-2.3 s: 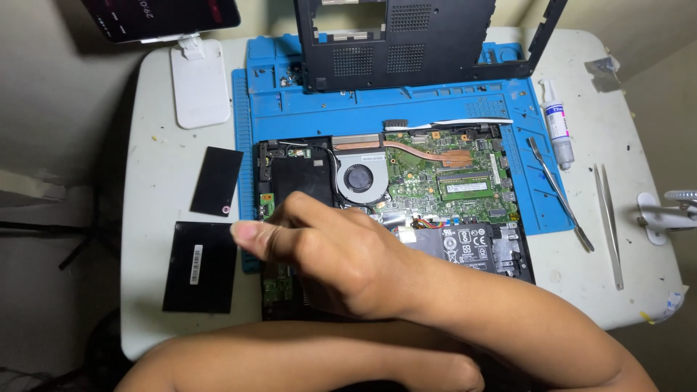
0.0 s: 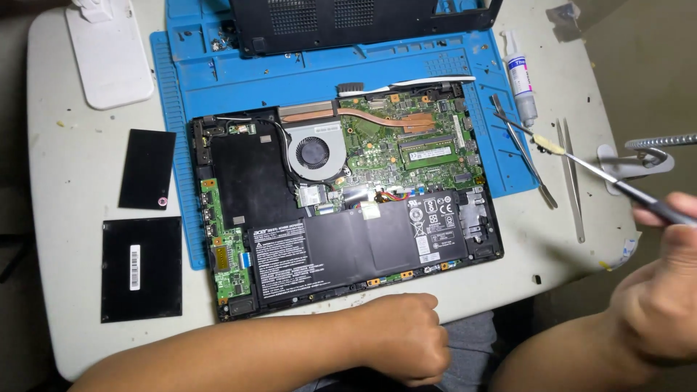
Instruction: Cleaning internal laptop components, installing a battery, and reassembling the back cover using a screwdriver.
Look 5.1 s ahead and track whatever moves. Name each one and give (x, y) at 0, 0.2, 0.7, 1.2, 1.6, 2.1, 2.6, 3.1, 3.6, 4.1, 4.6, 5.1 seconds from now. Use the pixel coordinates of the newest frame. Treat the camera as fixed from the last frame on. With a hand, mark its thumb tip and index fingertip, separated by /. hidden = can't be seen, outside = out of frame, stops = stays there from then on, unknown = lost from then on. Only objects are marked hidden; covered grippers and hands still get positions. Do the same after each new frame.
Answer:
screwdriver with black handle and blue cap: (615, 183) (575, 227) (539, 220) stops
white battery connector with coloured wires: (383, 196) (383, 196) (383, 196) (401, 195) (397, 197) (392, 199) (393, 197) (398, 195) stops
left hand: (434, 358)/(415, 356) (437, 358)/(417, 353) (427, 254)/(401, 210) (398, 213)/(387, 200) (382, 201)/(390, 196) (368, 202)/(384, 199) (370, 204)/(385, 196) (374, 204)/(385, 194) (374, 203)/(386, 196) (387, 201)/(381, 203) (377, 192)/(367, 218) (383, 188)/(378, 193)
right hand: (688, 224)/(678, 207) (602, 237)/(622, 267) (514, 238)/(514, 235) (415, 230)/(410, 196) (411, 230)/(406, 195) (411, 221)/(399, 190) (411, 217)/(399, 194) (416, 214)/(408, 192) (418, 214)/(405, 193) (428, 205)/(419, 198) (414, 190)/(412, 195) (413, 190)/(413, 199)

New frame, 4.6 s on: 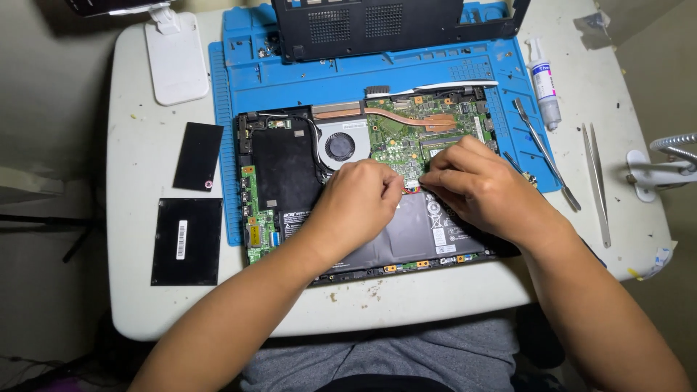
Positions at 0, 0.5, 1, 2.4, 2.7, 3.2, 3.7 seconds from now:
black laptop back cover: (397, 26) (397, 26) (397, 26) (397, 26) (397, 26) (397, 26) outside
left hand: (394, 183)/(384, 207) (401, 180)/(396, 185) (401, 189)/(399, 190) (408, 228)/(398, 180) (343, 237)/(340, 214) (230, 215)/(249, 214) outside
right hand: (429, 181)/(427, 185) (428, 180)/(427, 189) (429, 182)/(430, 191) (512, 205)/(451, 169) (529, 240)/(463, 193) (498, 254)/(485, 254) (511, 255)/(494, 253)

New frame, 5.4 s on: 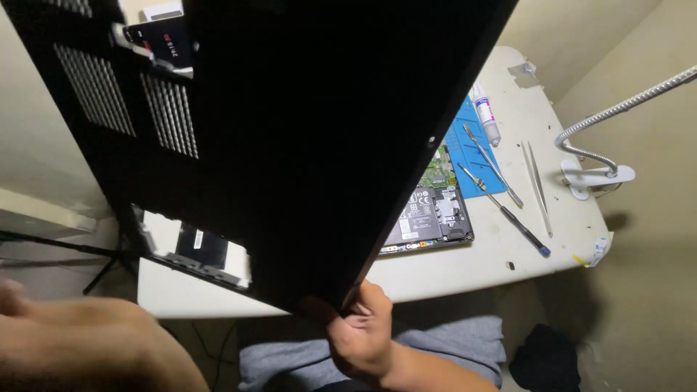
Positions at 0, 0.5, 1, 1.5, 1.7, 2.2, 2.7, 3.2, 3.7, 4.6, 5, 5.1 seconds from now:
black laptop back cover: (283, 131) (97, 187) outside (57, 206) (183, 206) (346, 162) (346, 178) (345, 181) (346, 186) (346, 187) (346, 183) (345, 166)
black laptop: (430, 207) (430, 207) (430, 207) (430, 207) (430, 207) (430, 207) (430, 207) (430, 207) (430, 207) (342, 189) (342, 186) (341, 169)
black and white toothbrush: (391, 118) (391, 118) (392, 112) (382, 82) stops
left hand: (32, 364)/(22, 310) (77, 321)/(59, 330) outside (29, 336)/(20, 321) (108, 310)/(116, 284) (248, 237)/(242, 219) (254, 223)/(244, 219) (257, 228)/(248, 225) (259, 229)/(248, 226) (258, 227)/(251, 236) (239, 218)/(249, 230) (232, 206)/(244, 217)
right hand: (306, 301)/(334, 312) (288, 241)/(283, 246) (402, 118)/(405, 118) (393, 48)/(390, 38) (391, 153)/(371, 152) (472, 184)/(464, 172) (453, 201)/(449, 181) (452, 202)/(459, 166) (451, 202)/(466, 175) (463, 182)/(475, 186) (465, 178)/(460, 195) (471, 162)/(465, 179)

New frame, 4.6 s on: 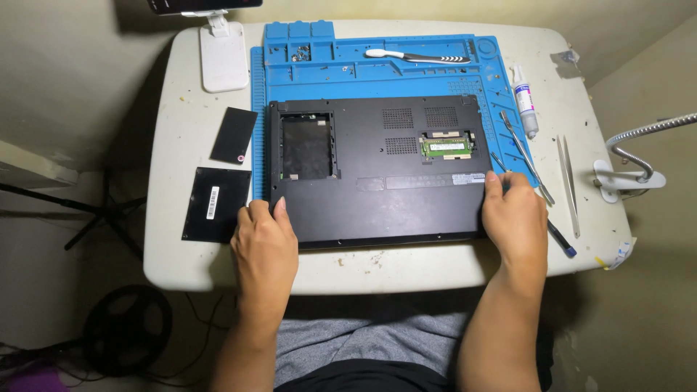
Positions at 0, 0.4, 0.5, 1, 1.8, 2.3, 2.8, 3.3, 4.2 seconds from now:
black laptop back cover: (376, 170) (377, 164) (379, 147) (398, 12) (396, 97) (399, 115) (405, 113) (409, 113) (407, 105)
black laptop: (376, 173) (377, 169) (379, 151) (404, 3) (408, 78) (410, 98) (415, 95) (419, 97) (414, 90)
left hand: (278, 204)/(268, 212) (259, 193)/(265, 205) (253, 180)/(262, 191) (243, 43)/(258, 61) (242, 82)/(257, 86) (221, 78)/(241, 71) (227, 76)/(244, 62) (270, 69)/(258, 61) (401, 45)/(378, 43)
right hand: (493, 174)/(502, 179) (494, 170)/(484, 186) (504, 155)/(494, 171) (544, 38)/(519, 55) (601, 58)/(564, 37) (634, 83)/(587, 78) (620, 76)/(592, 69) (576, 82)/(596, 70) (493, 47)/(505, 46)

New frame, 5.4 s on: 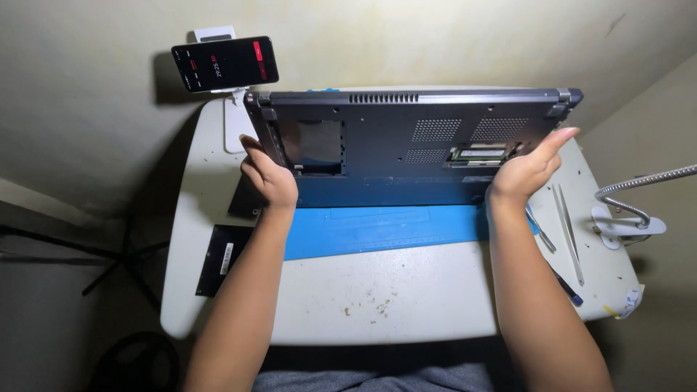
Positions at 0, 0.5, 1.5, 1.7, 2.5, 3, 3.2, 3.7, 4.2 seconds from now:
screwdriver with black handle and blue cap: (561, 281) (561, 281) (561, 281) (561, 281) (561, 281) (561, 281) (508, 256) (464, 235) (407, 110)
black laptop back cover: (401, 155) (398, 137) (379, 223) (386, 225) (393, 226) stops
black laptop: (401, 150) (398, 135) (379, 226) (385, 228) (394, 229) stops
left hand: (260, 152)/(260, 134) (258, 148)/(290, 174) (264, 231)/(280, 275) (284, 236)/(284, 276) (235, 258)/(229, 285) (239, 266)/(222, 267) (248, 261)/(233, 260) (377, 220)/(371, 194) (383, 160)/(386, 151)
right hand: (572, 134)/(548, 131) (534, 149)/(487, 162) (492, 220)/(483, 234) (495, 220)/(493, 237) (501, 230)/(503, 221) (537, 271)/(543, 255) (549, 284)/(559, 279) (532, 230)/(544, 232) (437, 112)/(482, 80)

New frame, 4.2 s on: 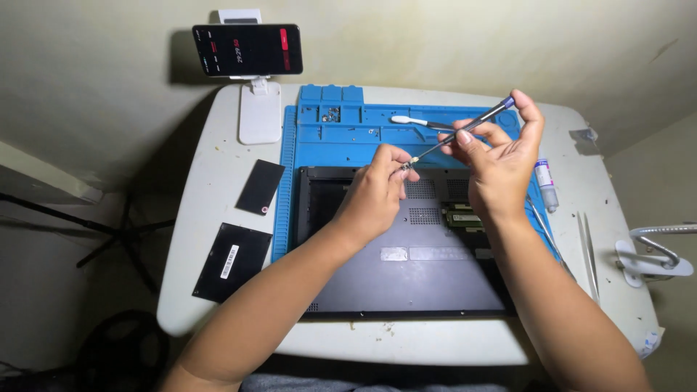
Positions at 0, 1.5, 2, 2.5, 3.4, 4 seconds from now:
screwdriver with black handle and blue cap: (455, 135) (469, 119) (472, 117) (467, 116) (441, 128) (415, 131)
left hand: (401, 171)/(406, 162) (380, 156)/(378, 168) (391, 163)/(379, 160) (390, 158)/(388, 154) (382, 153)/(391, 173) (385, 155)/(393, 176)
right hand: (465, 126)/(517, 97) (497, 133)/(554, 115) (502, 133)/(566, 115) (499, 140)/(568, 124) (468, 167)/(507, 137) (439, 190)/(474, 158)

